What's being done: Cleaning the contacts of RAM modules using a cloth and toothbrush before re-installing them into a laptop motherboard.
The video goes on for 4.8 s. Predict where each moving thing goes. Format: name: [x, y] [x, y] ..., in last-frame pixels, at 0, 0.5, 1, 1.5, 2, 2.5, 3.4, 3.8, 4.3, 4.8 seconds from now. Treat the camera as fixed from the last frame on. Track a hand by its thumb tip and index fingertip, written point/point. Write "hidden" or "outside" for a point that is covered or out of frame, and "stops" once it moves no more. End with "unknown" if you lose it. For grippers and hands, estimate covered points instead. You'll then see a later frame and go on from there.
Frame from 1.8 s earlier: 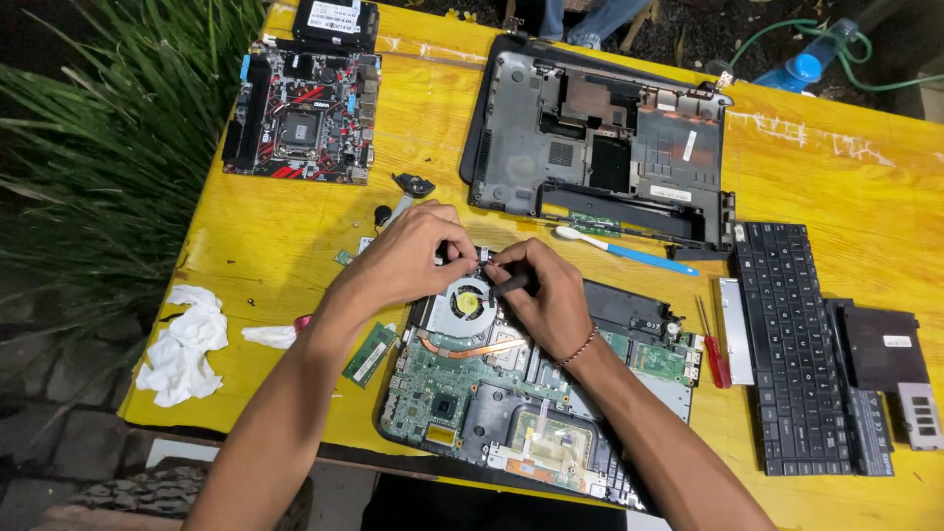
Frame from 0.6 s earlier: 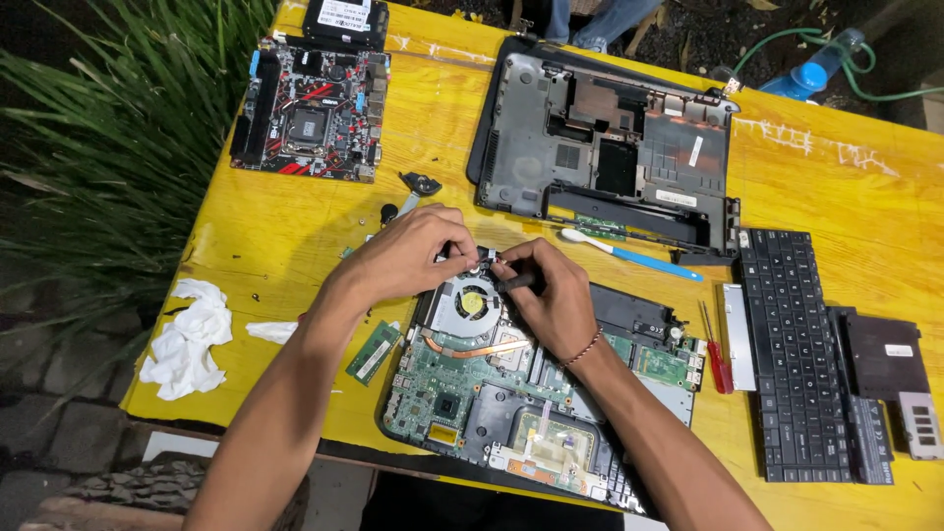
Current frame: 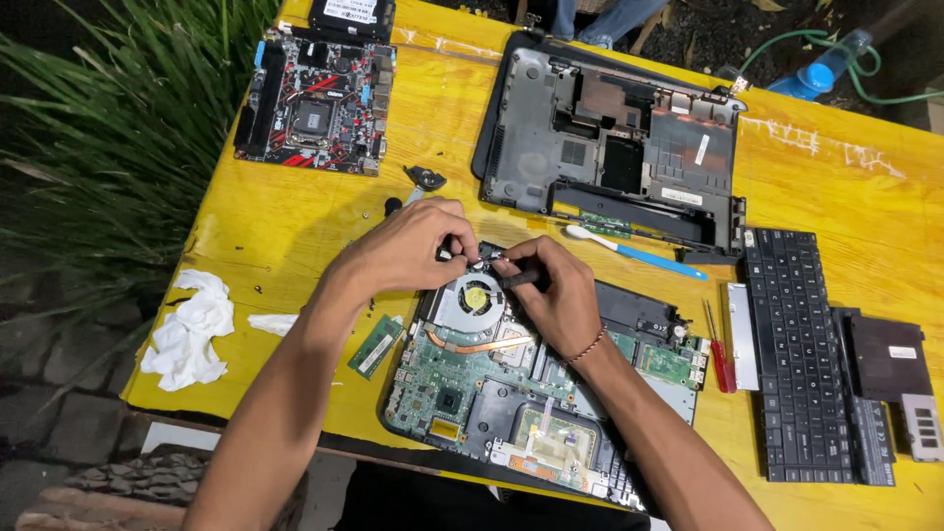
black-handled screwdriver: [524, 277] [523, 281] [522, 282] [524, 281] [522, 281] [518, 284] [519, 296] [520, 298] [513, 303] [507, 296]
left hand: [460, 260]/[462, 266] [462, 259]/[466, 263] [467, 251]/[465, 262] [454, 241]/[452, 245] [454, 253]/[456, 258] [446, 265]/[448, 268] [450, 265]/[458, 256] [449, 265]/[455, 265] stops
right hand: [493, 267]/[504, 257] [493, 265]/[499, 245] [493, 268]/[491, 253] [492, 264]/[492, 256] [494, 265]/[490, 255] [492, 267]/[489, 258] [491, 273]/[485, 268] [497, 273]/[485, 267] [498, 276]/[482, 260] [504, 269]/[487, 255]

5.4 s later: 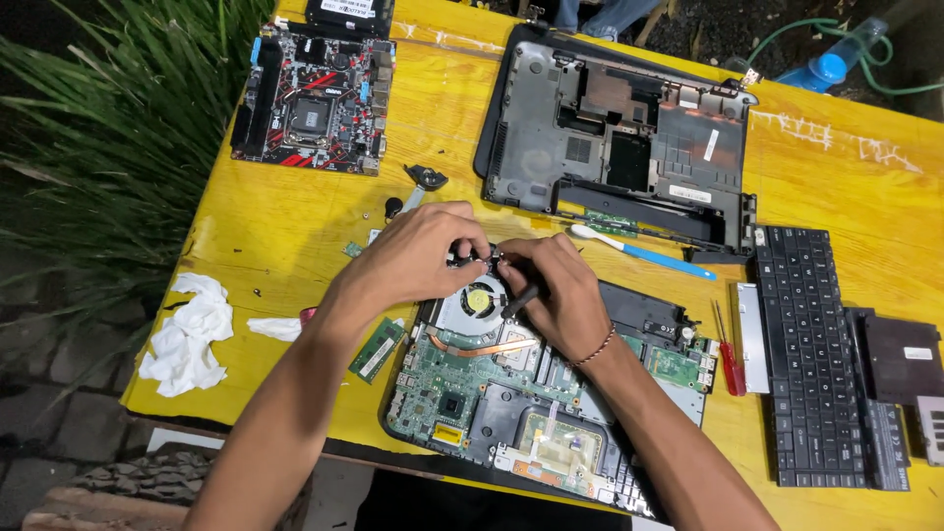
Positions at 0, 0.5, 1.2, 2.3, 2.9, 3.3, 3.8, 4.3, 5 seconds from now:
left hand: [481, 263]/[482, 263] [486, 259]/[478, 265] [487, 260]/[487, 257] [493, 255]/[494, 254] [495, 256]/[495, 260] [493, 256]/[498, 253] [501, 256]/[492, 266] [495, 254]/[492, 262] [485, 257]/[493, 258]
right hand: [501, 270]/[499, 251] [495, 273]/[507, 257] [502, 271]/[507, 264] [500, 271]/[507, 261] [507, 267]/[512, 262] [511, 265]/[514, 260] [510, 265]/[515, 262] [507, 266]/[513, 255] [502, 268]/[506, 268]

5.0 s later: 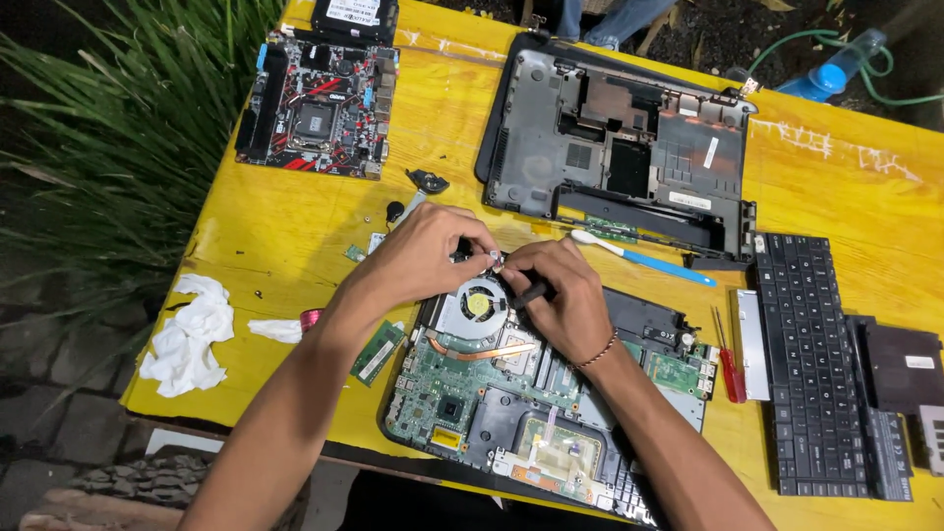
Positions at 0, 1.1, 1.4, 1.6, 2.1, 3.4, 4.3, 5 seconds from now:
black-handled screwdriver: [534, 292] [534, 292] [530, 304] [527, 310] [523, 320] [512, 311] [509, 308] [514, 300]
small power jack with thin cable: [497, 260] [492, 260] [489, 265] [483, 266] [475, 271] [474, 273] [475, 270] [483, 269]
left hand: [485, 260]/[493, 262] [471, 256]/[474, 266] [463, 262]/[463, 272] [457, 264]/[464, 274] [456, 267]/[463, 275] [460, 265]/[465, 269] [461, 264]/[453, 274] [465, 266]/[452, 276]
right hand: [502, 271]/[505, 272] [503, 273]/[503, 261] [499, 278]/[493, 256] [497, 283]/[488, 264] [490, 292]/[477, 279] [489, 299]/[476, 287] [501, 292]/[484, 277] [509, 278]/[488, 268]

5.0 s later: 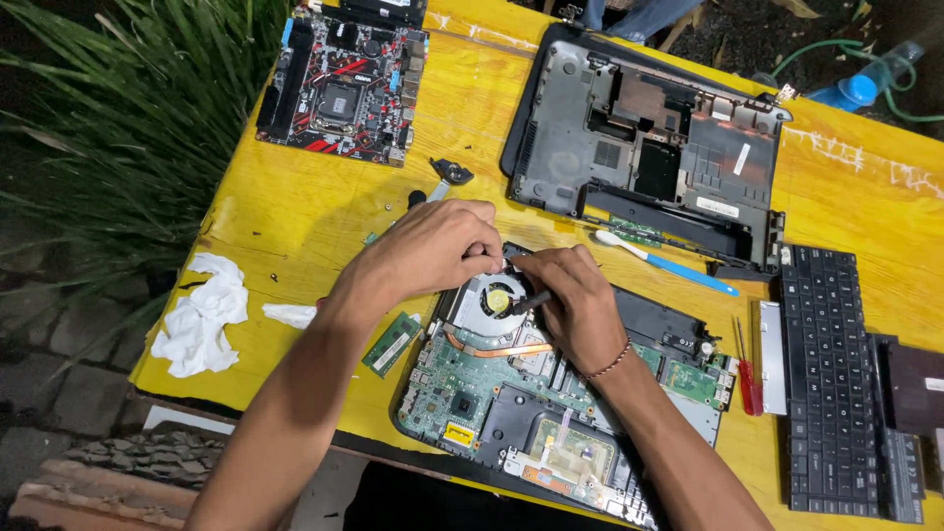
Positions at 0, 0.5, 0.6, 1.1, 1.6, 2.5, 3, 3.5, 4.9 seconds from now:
black-handled screwdriver: [537, 299] [537, 298] [536, 297] [539, 304] [532, 301] [520, 311] [521, 311] [529, 294] [534, 292]
left hand: [489, 262]/[475, 271] [491, 262]/[475, 274] [490, 258]/[477, 273] [487, 255]/[493, 261] [484, 275]/[493, 267] [483, 275]/[494, 267] [483, 273]/[494, 266] [485, 264]/[489, 272] [489, 258]/[482, 274]
right hand: [533, 277]/[513, 265] [531, 277]/[516, 264] [530, 280]/[518, 264] [519, 278]/[510, 267] [512, 277]/[511, 272] [514, 276]/[514, 270] [516, 278]/[519, 275] [514, 270]/[514, 268] [515, 265]/[517, 263]

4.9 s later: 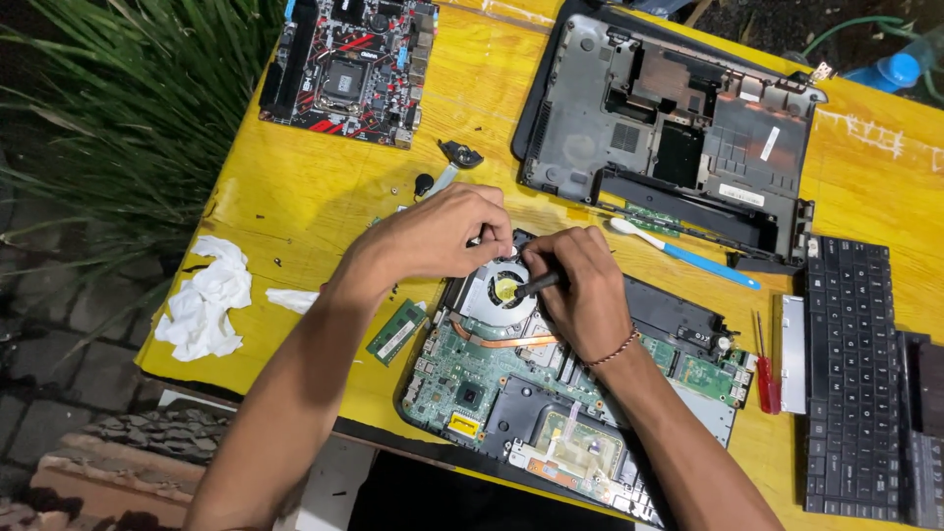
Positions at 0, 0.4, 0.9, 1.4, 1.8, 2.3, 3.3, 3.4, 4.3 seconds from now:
black-handled screwdriver: [544, 282] [548, 277] [561, 269] [578, 277] [574, 269] [576, 272] [573, 268] stops
left hand: [499, 246]/[490, 262] [500, 248]/[501, 259] [502, 249]/[497, 259] [502, 250]/[495, 256] [513, 246]/[510, 257] [511, 245]/[506, 254] [519, 253]/[508, 264] stops
right hand: [525, 254]/[527, 252] [530, 251]/[532, 245] [532, 251]/[539, 242] [537, 267]/[536, 243] [529, 264]/[538, 235] [529, 261]/[539, 229] [537, 271]/[541, 214] stops

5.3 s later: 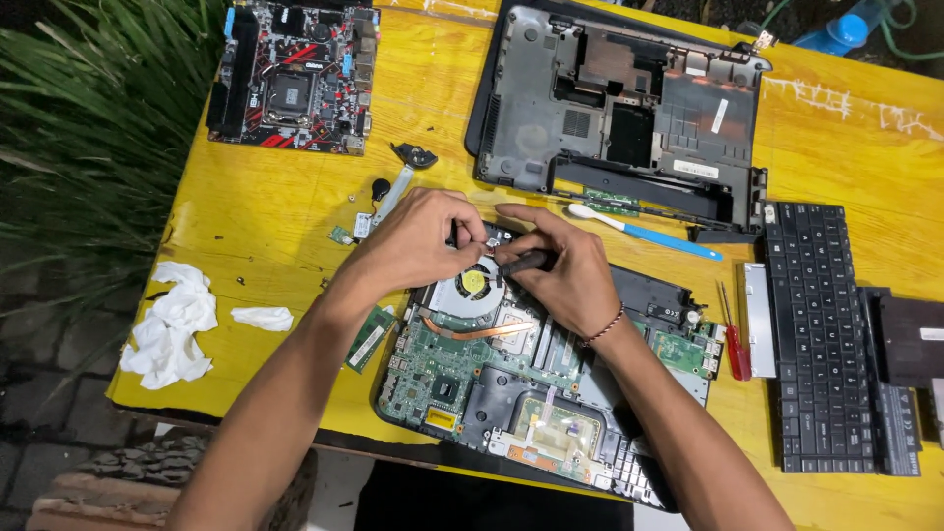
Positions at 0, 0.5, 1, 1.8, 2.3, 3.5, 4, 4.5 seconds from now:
black-handled screwdriver: [529, 261] [529, 262] [531, 264] [526, 262] [561, 247] [547, 254] [533, 257] [530, 258]
left hand: [478, 246]/[475, 256] [478, 249]/[472, 258] [481, 249]/[471, 259] [486, 247]/[472, 260] [474, 241]/[480, 239] stops
right hand: [497, 268]/[491, 213] [494, 269]/[491, 212] [495, 265]/[497, 216] [494, 266]/[491, 212] [539, 217]/[518, 212] [522, 228]/[514, 221] [501, 263]/[503, 236] [501, 262]/[503, 238]

